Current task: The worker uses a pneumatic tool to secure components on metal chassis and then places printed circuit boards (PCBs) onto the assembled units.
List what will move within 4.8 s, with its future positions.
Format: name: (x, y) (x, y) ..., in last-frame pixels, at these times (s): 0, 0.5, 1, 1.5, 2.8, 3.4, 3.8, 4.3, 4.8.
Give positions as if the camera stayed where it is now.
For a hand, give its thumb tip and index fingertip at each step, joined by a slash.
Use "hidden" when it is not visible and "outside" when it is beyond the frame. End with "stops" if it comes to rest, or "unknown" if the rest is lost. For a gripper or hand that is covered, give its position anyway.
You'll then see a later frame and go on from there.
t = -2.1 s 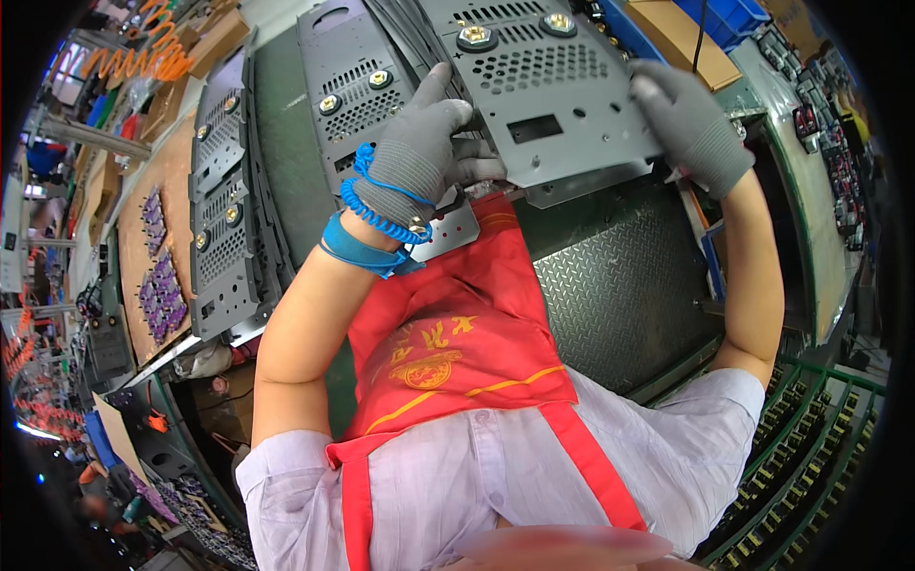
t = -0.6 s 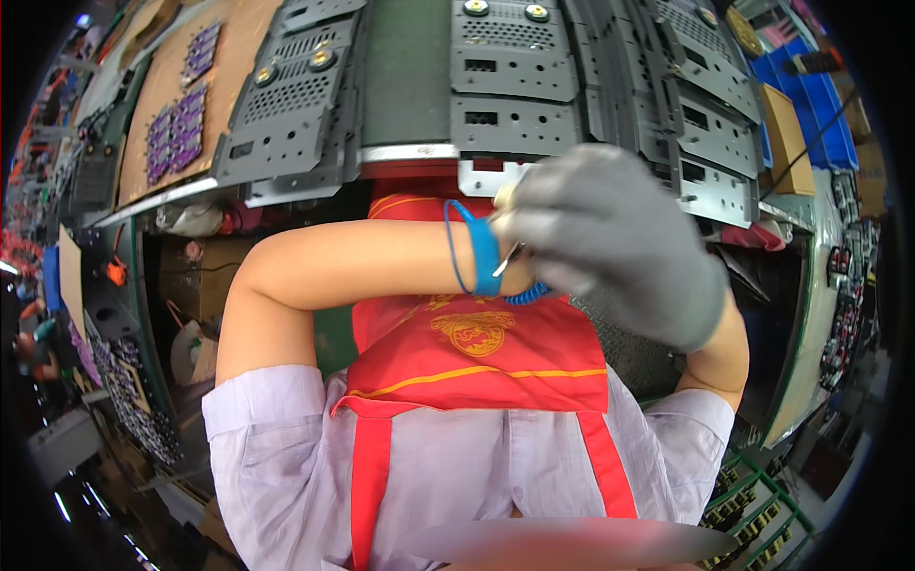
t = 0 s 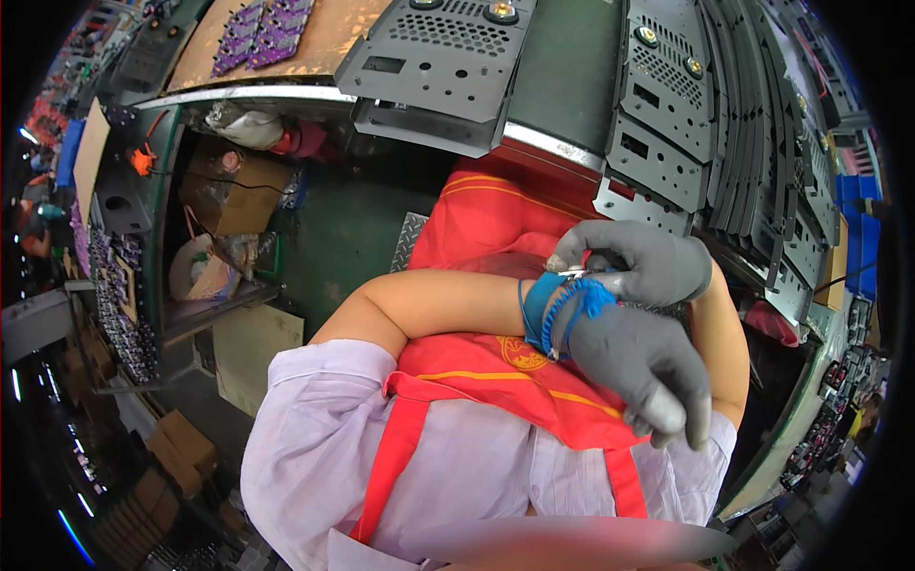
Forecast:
gray perforated metal chassis plate: (457, 17) (457, 17) (457, 17) (457, 17) (457, 17) (457, 17) (452, 27) (427, 26) (427, 30)
left hand: (664, 430)/(683, 443) (583, 297)/(604, 277) (321, 286)/(319, 277) (386, 158)/(398, 152) (390, 128)/(393, 119) (289, 65)/(333, 65) (401, 15)/(419, 13) (384, 20)/(400, 11) (355, 48)/(354, 46)
right hand: (585, 289)/(561, 265) (532, 274)/(516, 252) (477, 212)/(460, 218) (459, 189)/(447, 194) (415, 139)/(408, 146) (554, 140)/(538, 146) (485, 56)/(509, 57) (456, 52)/(492, 51) outside

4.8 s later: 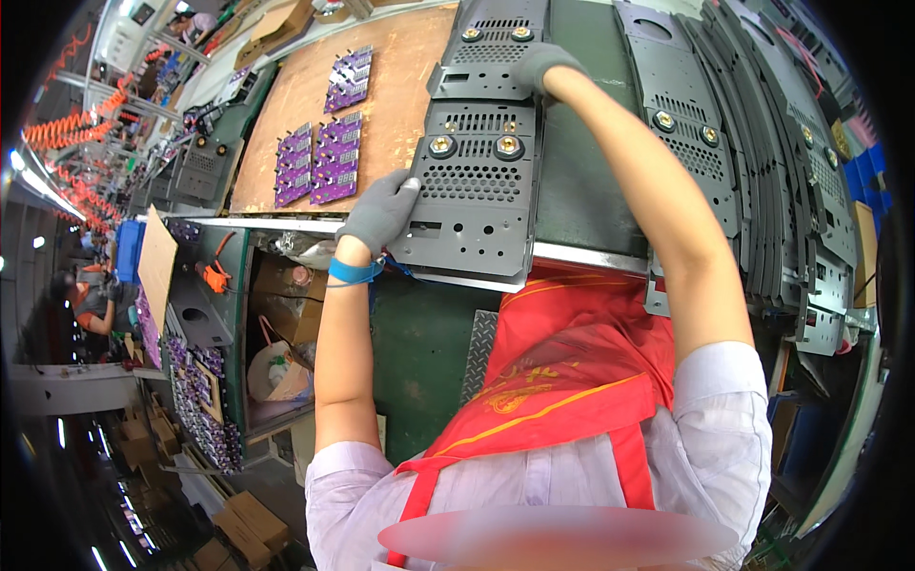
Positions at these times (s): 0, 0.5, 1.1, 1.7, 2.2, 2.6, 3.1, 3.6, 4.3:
gray perforated metal chassis plate: (496, 39) (549, 21) (611, 142) (591, 169) (582, 141) (589, 159) (586, 203) (590, 266) (590, 266)
gray perforated metal chassis plate: (475, 157) (469, 157) (473, 154) (468, 154) (467, 150) (459, 149) (457, 149) (464, 147) (577, 173)
left hand: (414, 183)/(410, 177) (413, 177)/(421, 177) (415, 180)/(431, 184) (411, 183)/(427, 181) (411, 187)/(429, 177) (401, 188)/(415, 181) (399, 183)/(411, 181) (393, 184)/(411, 190) (514, 224)/(499, 206)
right hand: (518, 67)/(525, 80) (599, 6)/(590, 20) (659, 196)/(664, 181) (618, 229)/(649, 191) (594, 189)/(630, 141) (601, 214)/(641, 175) (606, 272)/(637, 241) (603, 283)/(609, 259) (624, 182)/(616, 161)

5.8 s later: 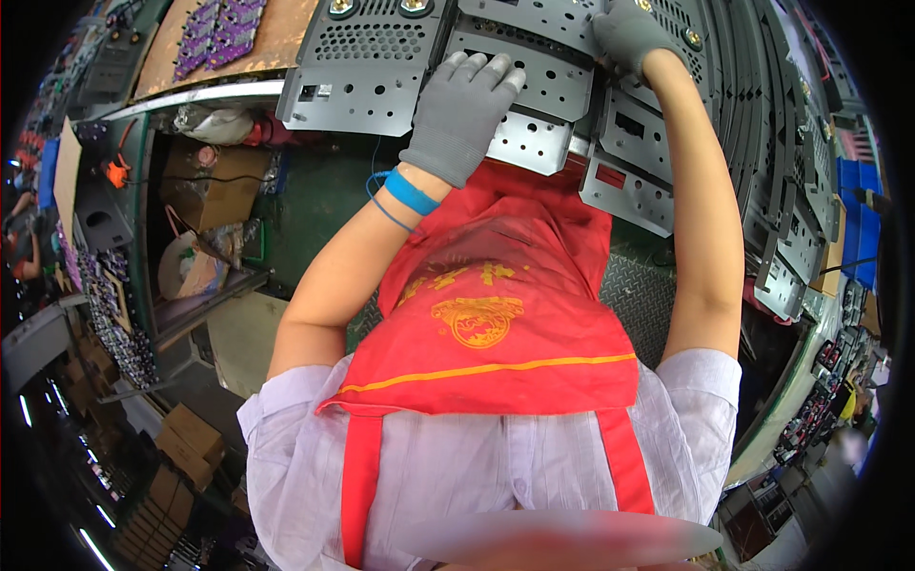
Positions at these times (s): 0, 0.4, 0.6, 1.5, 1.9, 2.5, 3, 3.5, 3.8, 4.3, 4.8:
gray perforated metal chassis plate: (536, 74) (515, 72) stops
gray perforated metal chassis plate: (536, 11) outside outside (533, 0) stops
gray perforated metal chassis plate: (372, 21) (372, 21) (374, 21) (385, 4) stops
purple circuit board panel: (236, 29) (236, 29) (236, 29) (236, 29) (249, 18) (267, 69) (417, 174) (446, 159) (402, 192) (425, 197) (436, 204)
small purple circuit board: hidden hidden hidden hidden hidden hidden hidden (500, 131) outside (554, 14) (554, 14)
left hand: (496, 95)/(516, 70) (279, 77)/(254, 68) (291, 53)/(296, 67) outside (232, 47)/(222, 62) (337, 130)/(335, 92) (419, 220)/(334, 118) (429, 141)/(406, 141) (355, 161)/(365, 167) (404, 188)/(396, 177) (429, 180)/(414, 175)
right hand: (596, 17)/(600, 34) (601, 18)/(608, 18) (615, 25)/(619, 28) (648, 28)/(658, 25) (654, 109)/(652, 90) (408, 163)/(425, 81) (495, 199)/(498, 184) (523, 153)/(520, 110) (578, 5)/outside (483, 176)/(460, 122) (513, 186)/(484, 140)

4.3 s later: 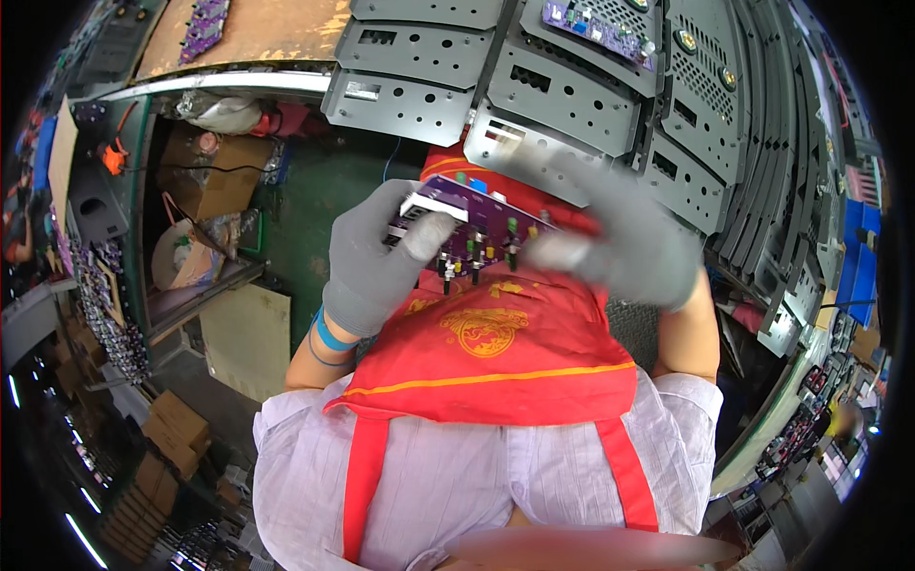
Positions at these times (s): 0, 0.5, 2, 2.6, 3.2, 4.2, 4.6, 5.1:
purple circuit board panel: (472, 228) (481, 238) (395, 178) (506, 250) (653, 225) (654, 216) (667, 233) (667, 233)
purple circuit board panel: (204, 26) (204, 26) (204, 26) (204, 26) (204, 26) (199, 15) (266, 69) (342, 226)
small purple circuit board: hidden (520, 193) (571, 95) stops
small purple circuit board: hidden hidden (602, 154) (543, 154) stops
left hand: (449, 215)/(435, 198) (474, 208)/(454, 197) (385, 175)/(333, 165) (539, 257)/(533, 221) (470, 174)/(438, 104) (192, 37)/(194, 36) (211, 166)/(254, 103) (336, 253)/(278, 190)
right hand: (539, 216)/(522, 155) (556, 220)/(538, 173) (584, 190)/(595, 145) (537, 264)/(531, 219) (664, 255)/(673, 225) (639, 227)/(638, 205) (399, 170)/(368, 135) (406, 227)/(386, 195)

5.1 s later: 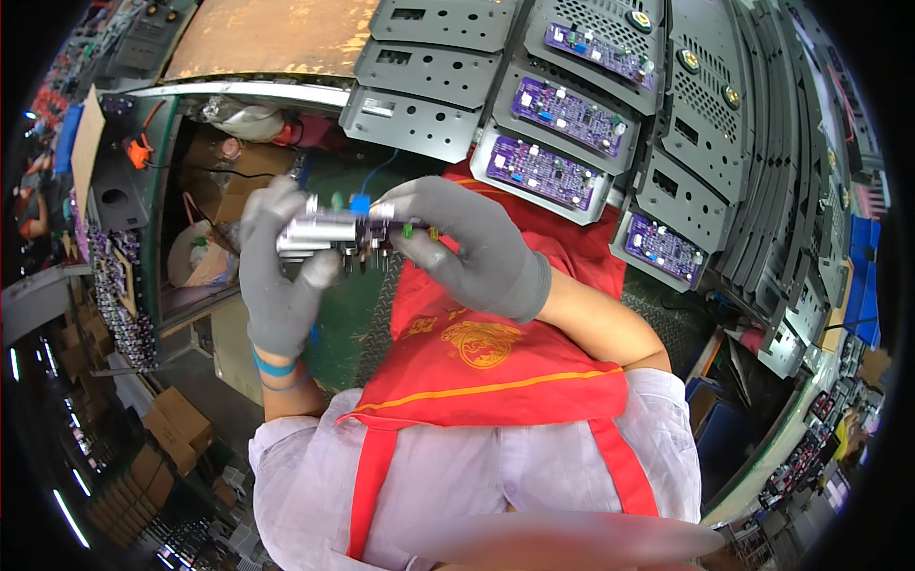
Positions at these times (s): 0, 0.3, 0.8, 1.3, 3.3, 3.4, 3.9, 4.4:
purple circuit board panel: (350, 231) (377, 235) (333, 232) (316, 219) (276, 162) (259, 169) (322, 163) (399, 202)
small purple circuit board: hidden hidden hidden hidden (405, 50) outside (426, 4) (437, 14)
left hand: (344, 257)/(296, 197) (380, 225)/(363, 224) (330, 219)/(325, 222) (341, 221)/(314, 196) (284, 141)/(272, 142) (260, 155)/(256, 145) (342, 153)/(310, 144) (446, 197)/(391, 168)
right hand: (409, 237)/(391, 206) (424, 207)/(408, 179) (427, 127)/(416, 92) (378, 220)/(353, 197) (404, 90)/(382, 54) (486, 13)/outside (459, 20)/outside (468, 221)/(456, 176)

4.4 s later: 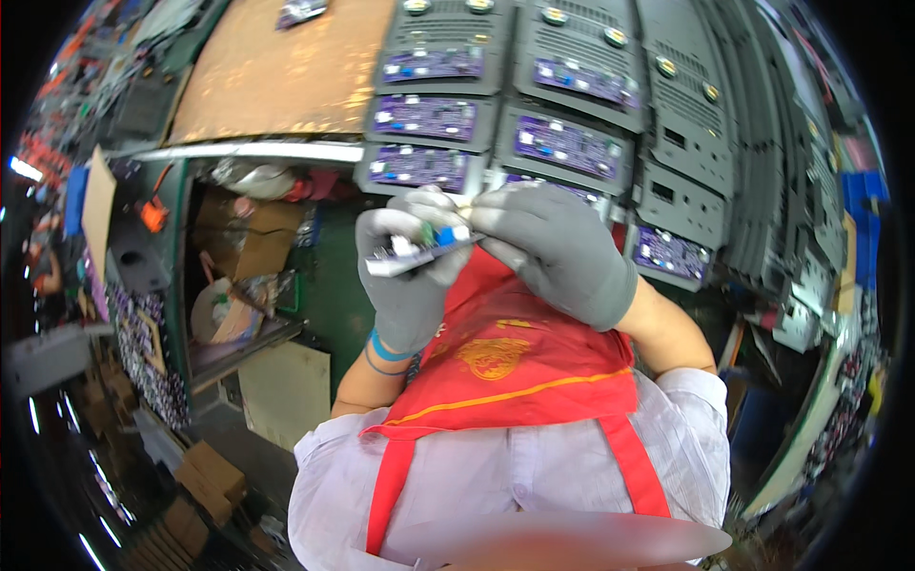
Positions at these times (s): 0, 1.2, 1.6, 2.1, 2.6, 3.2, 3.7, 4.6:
purple circuit board panel: (425, 250) (690, 215) (676, 203) (685, 202) stops
purple circuit board panel: (302, 11) outside (293, 15) (269, 82) (533, 299) (616, 279) (638, 277) (705, 313)
small purple circuit board: hidden hidden hidden hidden hidden (607, 241) (687, 129) (695, 153)
left hand: (466, 240)/(413, 220) (288, 19)/(272, 20) (281, 28)/(276, 33) (300, 177)/(305, 172) (521, 292)/(452, 228) (572, 277)/(521, 238) (509, 240)/(503, 228) (542, 301)/(526, 248)
right hand: (488, 258)/(472, 220) (731, 237)/(736, 216) (701, 211)/(704, 189) (430, 252)/(422, 172) (605, 288)/(564, 219) (622, 265)/(623, 237) (717, 148)/(709, 119) (685, 261)/(695, 196)

